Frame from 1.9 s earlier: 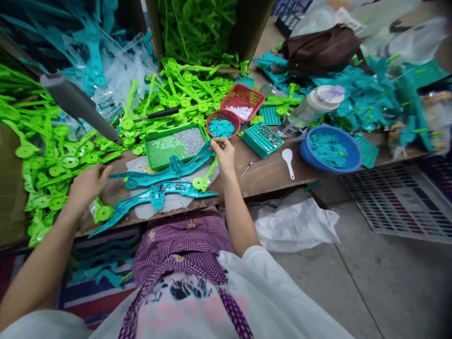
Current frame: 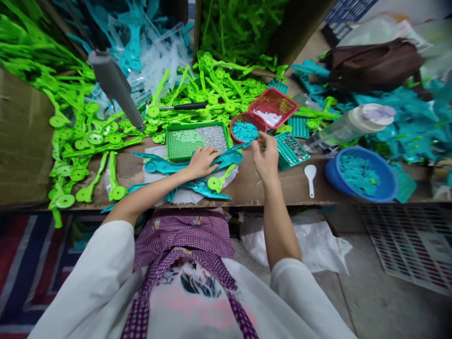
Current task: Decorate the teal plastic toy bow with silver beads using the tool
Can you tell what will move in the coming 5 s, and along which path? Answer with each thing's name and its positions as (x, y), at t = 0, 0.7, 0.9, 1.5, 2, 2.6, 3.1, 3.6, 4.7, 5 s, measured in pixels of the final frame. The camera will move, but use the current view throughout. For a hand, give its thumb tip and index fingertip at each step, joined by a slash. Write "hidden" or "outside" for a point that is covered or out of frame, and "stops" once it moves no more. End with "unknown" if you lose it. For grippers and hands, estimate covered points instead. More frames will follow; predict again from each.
teal plastic toy bow half: (192, 166) (202, 179) (193, 187) (182, 184) (168, 187) (164, 189) (166, 188) (168, 188) stops
left hand: (218, 165)/(221, 154) (170, 214)/(172, 201) (142, 189)/(127, 177) (103, 183)/(109, 179) (117, 204)/(118, 194) (113, 208)/(114, 199) (116, 210)/(116, 200) (117, 208)/(116, 201) (150, 198)/(149, 181) (157, 191)/(158, 181)
right hand: (250, 143)/(253, 136) (266, 165)/(270, 163) (265, 176)/(272, 172) (257, 186)/(265, 183) (233, 192)/(242, 188) (227, 197)/(235, 192) (224, 197)/(230, 191) (220, 198)/(222, 186) (220, 198)/(219, 189) (225, 197)/(226, 199)

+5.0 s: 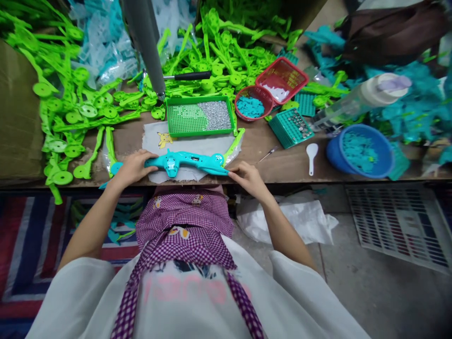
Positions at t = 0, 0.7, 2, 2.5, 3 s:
gray electric screwdriver: (145, 40) (145, 40) (191, 65) (181, 104) (165, 123)
right hand: (228, 173)/(229, 175) (179, 177)/(171, 167) (178, 66)/(177, 83) (161, 115)/(162, 126) (148, 133)/(157, 143)

